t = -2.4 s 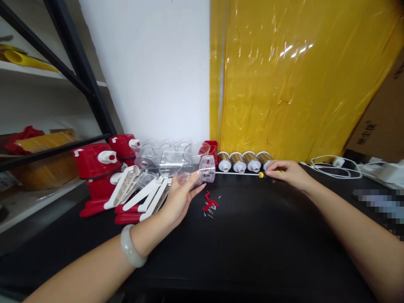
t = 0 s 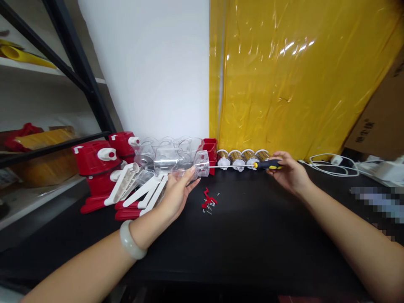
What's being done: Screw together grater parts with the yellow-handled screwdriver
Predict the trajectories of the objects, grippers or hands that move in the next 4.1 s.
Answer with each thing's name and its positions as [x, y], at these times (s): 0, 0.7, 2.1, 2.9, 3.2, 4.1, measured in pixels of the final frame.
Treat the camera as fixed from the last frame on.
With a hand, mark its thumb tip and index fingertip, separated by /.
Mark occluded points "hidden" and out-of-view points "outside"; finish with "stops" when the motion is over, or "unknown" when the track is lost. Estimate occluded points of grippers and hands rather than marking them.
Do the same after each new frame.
right hand: [276, 157]/[276, 157] [279, 159]/[280, 152] [276, 154]/[276, 158] [285, 147]/[271, 161] [283, 156]/[278, 154] [275, 158]/[275, 157]

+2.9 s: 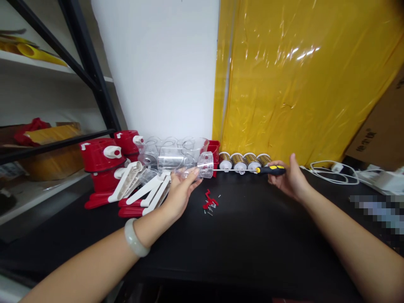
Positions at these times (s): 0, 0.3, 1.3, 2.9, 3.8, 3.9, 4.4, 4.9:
clear plastic grater housing: [186, 160] [186, 161] [185, 160] [185, 160] [186, 159] [186, 159] [187, 159] [197, 163]
left hand: [198, 171]/[187, 168] [198, 171]/[188, 171] [196, 170]/[188, 171] [196, 168]/[191, 170] [197, 170]/[186, 166] [197, 170]/[186, 166] [196, 168]/[188, 168] [196, 168]/[197, 173]
right hand: [287, 153]/[272, 166] [284, 162]/[279, 159] [276, 164]/[276, 163] [279, 154]/[271, 167] [273, 161]/[275, 164] [275, 161]/[277, 164] [277, 161]/[282, 166] [271, 162]/[275, 167]

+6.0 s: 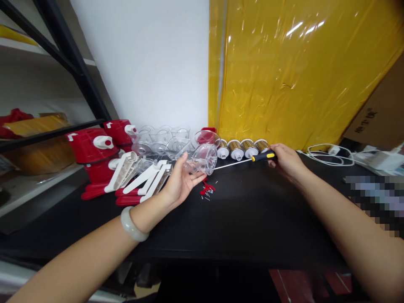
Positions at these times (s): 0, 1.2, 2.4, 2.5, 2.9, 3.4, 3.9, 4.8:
clear plastic grater housing: [198, 155] [198, 154] [201, 159] [202, 159] [203, 160] [202, 160] [195, 153] [187, 150]
yellow and black screwdriver: [254, 158] [255, 158] [252, 160] [252, 160] [253, 161] [260, 159] [263, 155] [253, 154]
left hand: [188, 153]/[198, 154] [188, 153]/[196, 155] [192, 155]/[199, 157] [194, 155]/[199, 157] [195, 156]/[200, 159] [195, 155]/[199, 160] [189, 153]/[195, 153] [183, 150]/[188, 150]
right hand: [267, 144]/[271, 151] [268, 143]/[272, 151] [265, 144]/[269, 152] [265, 144]/[269, 152] [266, 144]/[270, 151] [276, 145]/[277, 148] [282, 143]/[284, 146] [277, 148]/[276, 144]

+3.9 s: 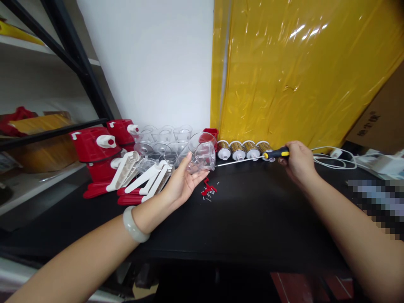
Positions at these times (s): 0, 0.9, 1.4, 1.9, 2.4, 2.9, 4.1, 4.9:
clear plastic grater housing: [198, 154] [190, 151] [191, 150] [190, 150] [189, 150] [188, 148] [186, 145] [186, 145]
yellow and black screwdriver: [265, 157] [256, 156] [256, 154] [256, 156] [254, 156] [249, 154] stops
left hand: [191, 153]/[197, 154] [186, 150]/[191, 151] [186, 150]/[191, 152] [187, 150]/[192, 153] [186, 150]/[190, 152] [187, 151]/[187, 156] [182, 148]/[184, 150] [181, 147]/[183, 150]
right hand: [285, 146]/[287, 148] [280, 150]/[279, 146] [279, 153]/[281, 144] [280, 150]/[281, 144] [273, 150]/[276, 146] [264, 145]/[269, 147] [272, 142]/[269, 154] [271, 154]/[271, 151]

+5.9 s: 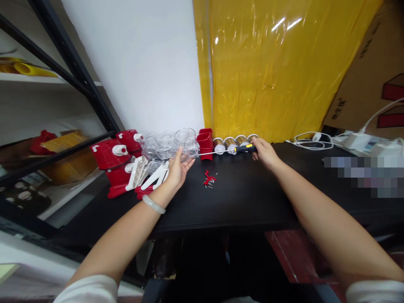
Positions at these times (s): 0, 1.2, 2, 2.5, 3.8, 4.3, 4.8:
clear plastic grater housing: [186, 145] [186, 145] [186, 145] [186, 145] [185, 145] [188, 144] [196, 145]
yellow and black screwdriver: [237, 150] [239, 148] [239, 149] [240, 147] [237, 152] [242, 151] [247, 150]
left hand: [182, 147]/[182, 150] [182, 147]/[184, 150] [182, 147]/[184, 150] [183, 148]/[184, 150] [183, 148]/[183, 151] [186, 147]/[185, 151] [199, 142]/[197, 147]
right hand: [252, 137]/[252, 144] [252, 141]/[254, 140] [253, 141]/[255, 141] [252, 146]/[255, 139] [248, 141]/[252, 149] unknown

